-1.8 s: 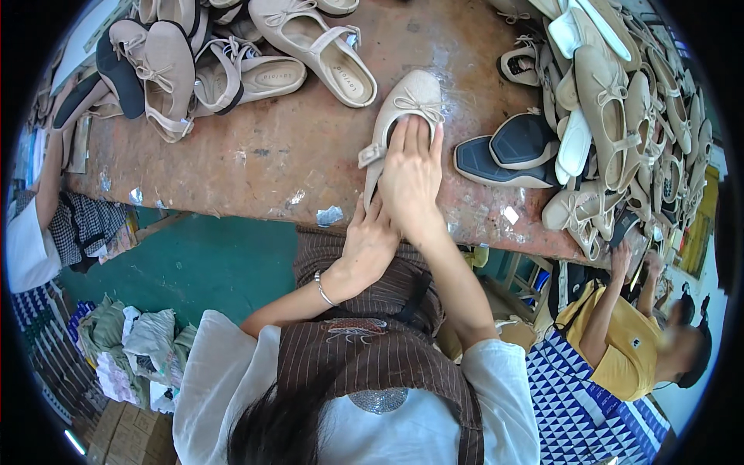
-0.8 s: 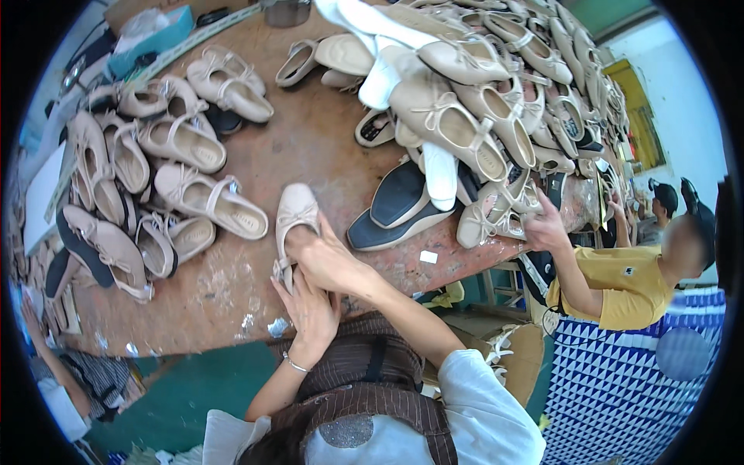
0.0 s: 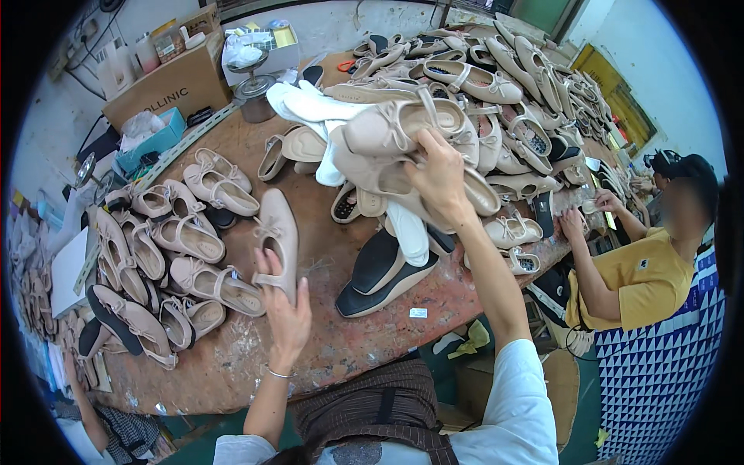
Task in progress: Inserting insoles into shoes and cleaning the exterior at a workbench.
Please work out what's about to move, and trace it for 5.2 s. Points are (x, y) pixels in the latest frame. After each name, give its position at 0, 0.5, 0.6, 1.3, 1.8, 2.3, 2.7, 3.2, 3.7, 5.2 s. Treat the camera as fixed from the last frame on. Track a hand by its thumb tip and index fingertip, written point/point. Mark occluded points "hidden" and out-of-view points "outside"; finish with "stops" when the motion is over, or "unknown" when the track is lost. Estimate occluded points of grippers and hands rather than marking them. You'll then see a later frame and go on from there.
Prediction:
beige bow shoe with strap: (277, 244) (66, 227) hidden hidden hidden hidden hidden hidden hidden hidden
beige bow shoe with strap: (401, 186) (113, 232) (129, 251) (129, 251) (129, 251) (129, 251) (129, 251) (129, 251) hidden hidden
beige bow shoe with strap: (401, 126) (104, 193) (103, 206) (124, 174) hidden hidden hidden hidden hidden hidden
beige bow shoe with strap: (274, 157) (274, 157) (274, 157) (277, 148) (255, 256) (280, 358) (280, 358) (280, 358) (280, 358) (282, 345)
beige insole with white underside: hidden (423, 163) (423, 163) (452, 146) (459, 261) (340, 328) (338, 343) (331, 351) (394, 316) (308, 346)
left hand: (302, 281)/(269, 248) (94, 222)/(74, 225) (96, 257)/(89, 255) (278, 172)/(272, 165) (216, 314)/(214, 308) (330, 363)/(312, 355) (300, 350)/(314, 362) (302, 340)/(315, 356) (267, 384)/(254, 378) (275, 362)/(267, 358)
right hand: (409, 164)/(414, 144) (114, 249)/(117, 242) (160, 244)/(161, 237) (448, 166)/(466, 133) (452, 252)/(441, 251) (337, 325)/(329, 326) (340, 329)/(329, 330) (337, 331)/(323, 326) (397, 295)/(382, 278) (305, 360)/(292, 353)

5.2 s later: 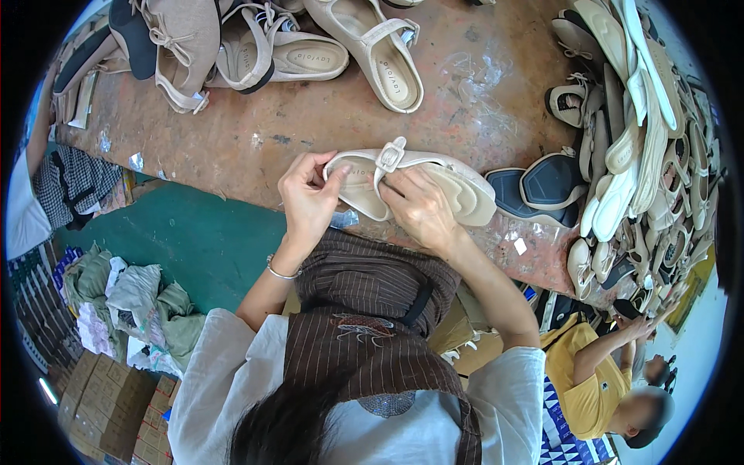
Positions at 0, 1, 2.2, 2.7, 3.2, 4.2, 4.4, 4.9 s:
beige bow shoe with strap: (407, 180) (437, 177) (426, 155) (429, 152) (425, 145) (414, 134) (421, 130) (430, 25)
beige insole with white underside: (413, 189) (425, 185) (418, 157) hidden hidden hidden (418, 135) hidden
beige bow shoe with strap: hidden hidden (595, 176) (595, 176) (595, 176) (595, 176) (595, 176) (498, 102)
left hand: (344, 170)/(335, 158) (401, 239)/(394, 232) (403, 239)/(413, 210) (402, 240)/(411, 215) (401, 236)/(405, 210) (408, 228)/(411, 193) (426, 190)/(418, 137) (447, 137)/(381, 47)
right hand: (392, 199)/(383, 180) (447, 175)/(458, 149) (421, 166)/(430, 137) (421, 166)/(439, 135) (415, 147)/(433, 104) (410, 137)/(417, 125) (490, 178)/(495, 143) (465, 187)/(473, 156)

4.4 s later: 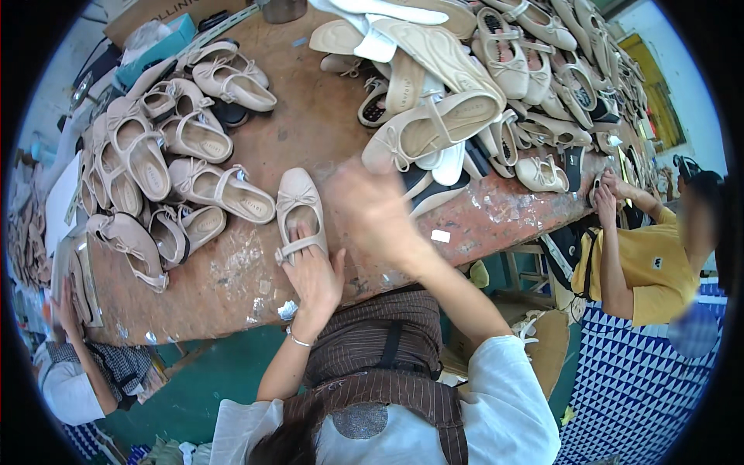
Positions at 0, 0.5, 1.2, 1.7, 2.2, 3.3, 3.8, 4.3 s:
beige bow shoe with strap: (301, 219) (222, 170) (96, 143) (96, 151) stops
beige bow shoe with strap: (432, 130) (271, 178) hidden hidden hidden hidden hidden hidden
beige bow shoe with black sole: (416, 183) (416, 183) (416, 183) (412, 163) (273, 215) (314, 101) stops
beige insole with white underside: (448, 60) (448, 60) (429, 56) (434, 62) (450, 63) (422, 80) (514, 43) (460, 81)
beige insole with white underside: hidden hidden hidden hidden hidden hidden (483, 64) (510, 180)
white-backed insole: (378, 42) (378, 42) (378, 42) (378, 42) (378, 42) (378, 67) (395, 67) (381, 87)
left hand: (339, 254)/(302, 225) (263, 218)/(225, 194) (94, 163)/(84, 168) (416, 190)/(412, 149) (220, 223)/(258, 221) (395, 80)/(371, 61) (380, 99)/(375, 85) (326, 123)/(277, 107)
right hand: (354, 213)/(332, 190) (280, 236)/(267, 218) (446, 74)/(460, 63) (452, 65)/(459, 67) (453, 118)/(458, 100) (439, 83)/(442, 74) (513, 68)/(502, 54) (520, 172)/(498, 158)

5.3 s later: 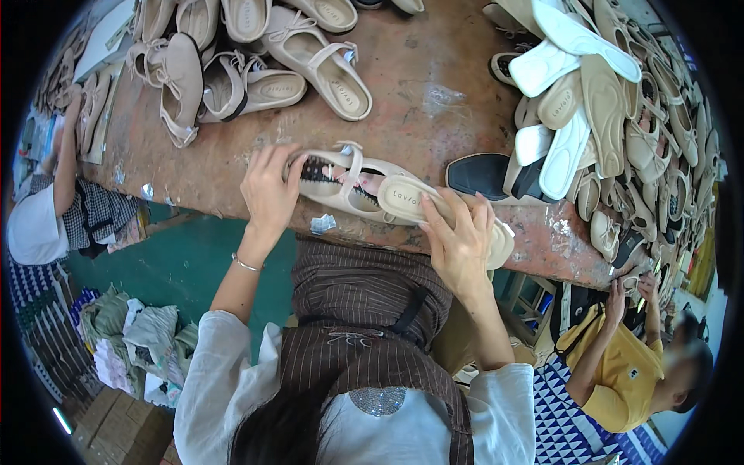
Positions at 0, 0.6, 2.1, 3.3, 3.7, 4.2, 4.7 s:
beige bow shoe with black sole: (363, 186) (356, 182) (402, 156) (400, 154) (401, 151) (396, 139) outside
beige insole with white underside: (445, 215) (364, 190) (394, 190) hidden hidden hidden hidden
left hand: (302, 159)/(296, 146) (315, 179)/(298, 153) (389, 250)/(386, 232) (395, 248)/(401, 222) (394, 244)/(399, 217) (400, 221)/(396, 190) (223, 12)/outside
right hand: (427, 228)/(426, 197) (348, 194)/(337, 183) (398, 202)/(397, 190) (396, 164)/(405, 141) (397, 153)/(403, 133) (387, 152)/(390, 151) (593, 143)/(611, 137)

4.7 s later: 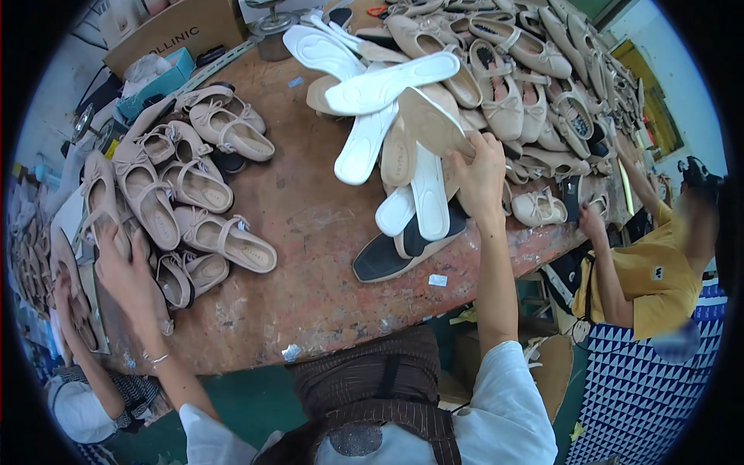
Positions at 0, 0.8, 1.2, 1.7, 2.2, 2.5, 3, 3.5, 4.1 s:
beige bow shoe with black sole: (102, 203) (108, 236) hidden hidden hidden hidden hidden hidden hidden
beige bow shoe with black sole: (405, 250) (276, 327) (317, 313) (320, 298) (318, 299) (319, 300) (325, 301) (331, 284) (331, 271)
beige insole with white underside: (439, 128) (456, 269) (407, 294) (346, 296) (325, 301) (318, 303) (333, 302) (333, 283) (329, 283)
left hand: (143, 239)/(127, 224) (276, 355)/(301, 337) (327, 347)/(336, 354) (274, 309)/(263, 303) (287, 319)/(262, 307) (285, 316)/(265, 307) (270, 311)/(268, 310) (324, 339)/(315, 344) (365, 338)/(345, 313)
right hand: (453, 155)/(465, 134) (466, 268)/(448, 264) (402, 296)/(396, 252) (345, 314)/(327, 307) (316, 312)/(304, 306) (306, 313)/(297, 309) (319, 325)/(296, 319) (338, 248)/(340, 223) (337, 289)/(320, 271)

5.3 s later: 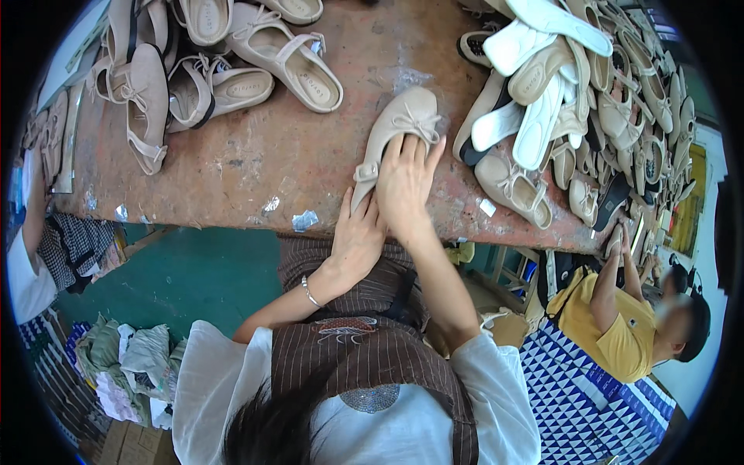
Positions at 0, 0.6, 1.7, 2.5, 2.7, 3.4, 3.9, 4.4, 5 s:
beige bow shoe with black sole: (398, 149) (393, 144) (95, 100) hidden hidden hidden hidden hidden hidden
beige bow shoe with strap: (514, 191) (514, 191) (396, 113) (312, 110) hidden (139, 21) (139, 21) (139, 21) hidden
beige bow shoe with black sole: (477, 120) (477, 120) (477, 120) (477, 120) (477, 120) (439, 152) (349, 188) stops
beige insole with white underside: (496, 126) (496, 126) (496, 126) (499, 123) (501, 166) (512, 224) (432, 212) (419, 209) (421, 209)
left hand: (381, 226)/(386, 197) (411, 220)/(401, 170) (132, 117)/(116, 92) (249, 113)/(289, 68) unknown
right hand: (394, 158)/(405, 133) (509, 202)/(516, 182) (383, 202)/(378, 171) (503, 144)/(500, 133) (519, 160)/(515, 137) (536, 210)/(502, 179) (423, 226)/(417, 201) (413, 218)/(408, 198) (416, 216)/(409, 198)

